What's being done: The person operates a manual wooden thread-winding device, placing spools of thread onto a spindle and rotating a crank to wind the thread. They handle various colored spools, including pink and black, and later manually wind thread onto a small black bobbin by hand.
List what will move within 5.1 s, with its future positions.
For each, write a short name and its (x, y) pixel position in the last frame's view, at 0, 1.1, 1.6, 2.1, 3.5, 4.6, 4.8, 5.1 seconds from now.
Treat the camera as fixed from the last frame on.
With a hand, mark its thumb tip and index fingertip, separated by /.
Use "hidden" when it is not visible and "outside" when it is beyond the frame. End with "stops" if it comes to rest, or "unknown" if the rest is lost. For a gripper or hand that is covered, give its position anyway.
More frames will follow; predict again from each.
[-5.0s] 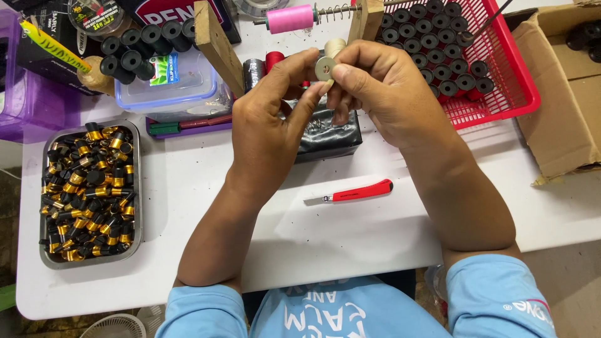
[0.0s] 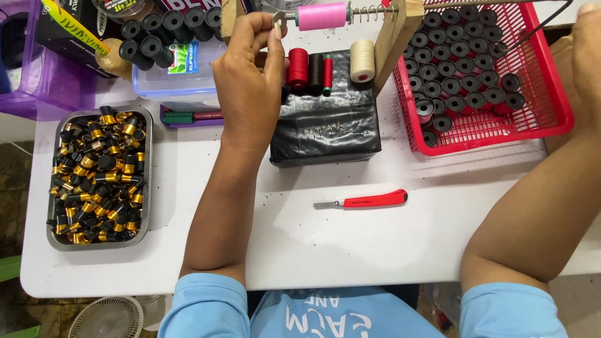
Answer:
round metal washer: (280, 23) (298, 16) (297, 22) stops
metal coil spring: (321, 130) (321, 130) (321, 130) (326, 129) (276, 20) stops
left hand: (278, 31)/(282, 27) (298, 51)/(293, 14) (329, 118)/(318, 100) (319, 138)/(315, 132) (266, 30)/(265, 17) (275, 30)/(273, 18) (277, 28)/(265, 20) (276, 29)/(264, 12)
right hand: (589, 6)/(579, 16) (556, 9)/(565, 9) (568, 2)/(573, 5) (568, 7)/(576, 21) (590, 1)/(584, 24) (558, 0)/(533, 12) (557, 0)/(534, 11) outside/(512, 11)

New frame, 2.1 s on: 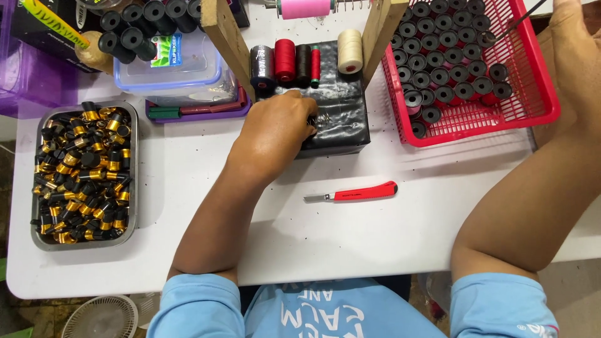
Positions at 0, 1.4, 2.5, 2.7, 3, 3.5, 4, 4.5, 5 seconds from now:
metal coil spring: (316, 120) (260, 5) (261, 6) (261, 7) (261, 8) stops
left hand: (309, 130)/(305, 124) (250, 16)/(248, 2) (259, 17)/(257, 4) (262, 15)/(249, 6) (261, 16)/outside (263, 18)/(250, 3) (261, 18)/outside (259, 18)/outside (246, 51)/(226, 15)
right hand: outside/(564, 6) outside/(573, 11) outside outside outside outside outside outside/(482, 0) outside/(494, 5)

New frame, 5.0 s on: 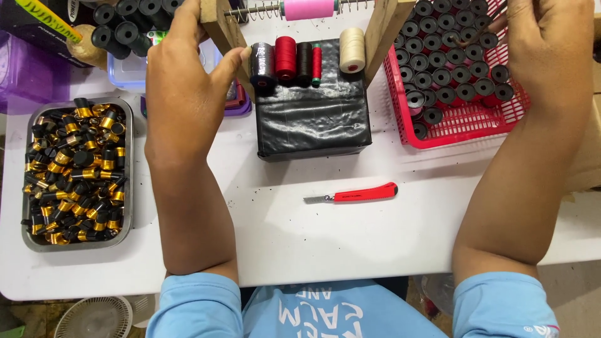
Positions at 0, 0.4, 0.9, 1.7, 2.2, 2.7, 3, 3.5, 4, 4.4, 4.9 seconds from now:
left hand: (246, 53)/(226, 16) (242, 49)/(230, 23) (242, 50)/(226, 22) (242, 50)/(226, 17) (243, 50)/(222, 22) (246, 51)/(224, 14) (245, 51)/(226, 18) (233, 51)/(208, 3) (241, 59)/(219, 14) stops
right hand: outside/(498, 10) outside/(495, 5) outside outside/(435, 1) outside/(446, 1) outside/(438, 1) outside/(440, 17) outside outside outside/(431, 1) outside/(432, 1)

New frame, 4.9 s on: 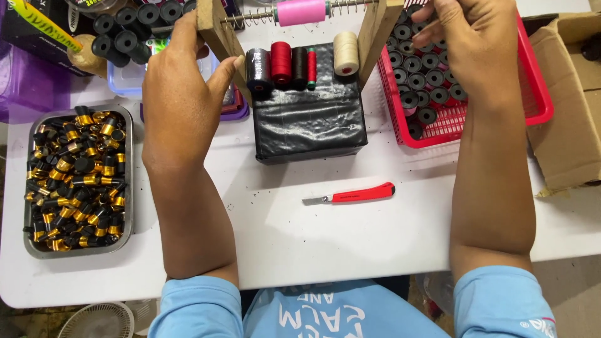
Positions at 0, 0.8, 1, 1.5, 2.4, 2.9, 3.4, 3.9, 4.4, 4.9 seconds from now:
metal spindle rod with crank: (348, 5) (172, 29) stops
black plastic bobbin: (131, 47) (131, 47) (131, 47) (131, 47) (131, 47) (131, 47) (131, 47) (133, 92) (298, 149) (306, 123)
red utility knife: (352, 195) (352, 195) (352, 195) (352, 195) (352, 195) (352, 195) (352, 195) (352, 195) (378, 188) (345, 204)
left hand: (238, 64)/(212, 23) (231, 61)/(197, 16) (263, 67)/(231, 33) (396, 278)/(390, 254) (290, 197)/(286, 189) (138, 57)/(118, 40) (145, 52)/(133, 48) (149, 96)/(129, 100) (301, 156)/(277, 140) (308, 135)/(295, 105)
right hand: outside/(421, 5) outside/(453, 11) outside/(502, 8) (328, 215)/(334, 214) (311, 229)/(311, 220) (318, 198)/(322, 193) (318, 198)/(323, 194) (319, 199)/(323, 196) (319, 198)/(323, 192) (333, 145)/(324, 127)

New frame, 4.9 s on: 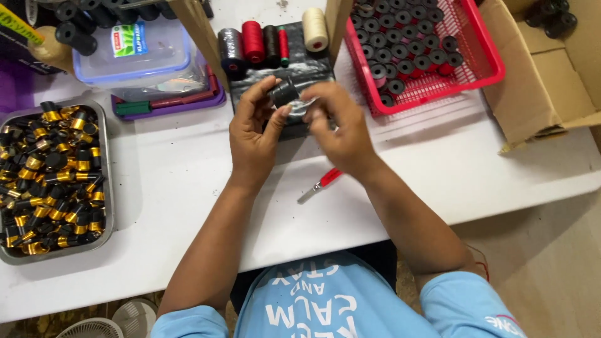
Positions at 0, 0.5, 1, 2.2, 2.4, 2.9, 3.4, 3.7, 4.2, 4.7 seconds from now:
black plastic bobbin: (284, 93) (292, 96) (289, 69) (295, 85) (296, 83) (298, 82) (296, 86) (296, 86) (297, 71) (301, 73)
left hand: (287, 107)/(272, 78) (293, 102)/(288, 85) (282, 72)/(286, 78) (277, 73)/(286, 85) (277, 71)/(285, 85) (286, 74)/(293, 85) (288, 72)/(293, 82) (288, 72)/(293, 82) (271, 60)/(276, 53) (282, 1)/outside
right hand: (312, 114)/(301, 97) (303, 91)/(295, 83) (295, 61)/(295, 76) (306, 63)/(297, 79) (312, 62)/(295, 74) (308, 65)/(298, 72) (297, 75)/(297, 76) (298, 74)/(297, 76) (312, 66)/(303, 63) (313, 65)/(303, 64)

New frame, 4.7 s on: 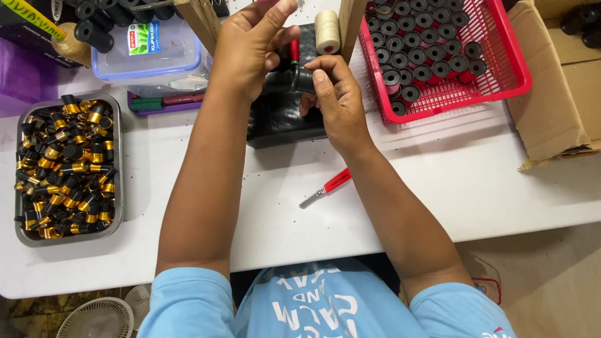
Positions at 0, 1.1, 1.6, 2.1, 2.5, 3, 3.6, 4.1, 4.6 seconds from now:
black plastic bobbin: (302, 80) (301, 80) (283, 81) (290, 89) (297, 90) stops
left hand: (290, 4)/outside (288, 87)/(290, 88) (296, 98)/(294, 97) (298, 108)/(294, 105) (294, 72)/(294, 70) (287, 73)/(291, 77) (277, 67)/(289, 69) (285, 74)/(288, 73) (288, 81)/(290, 84)
right hand: (317, 71)/(308, 70) (305, 84)/(295, 68) (297, 88)/(294, 83) (301, 85)/(303, 87) (304, 84)/(304, 84) (310, 83)/(297, 82) (305, 86)/(298, 75) (301, 88)/(291, 78) (304, 89)/(292, 79)

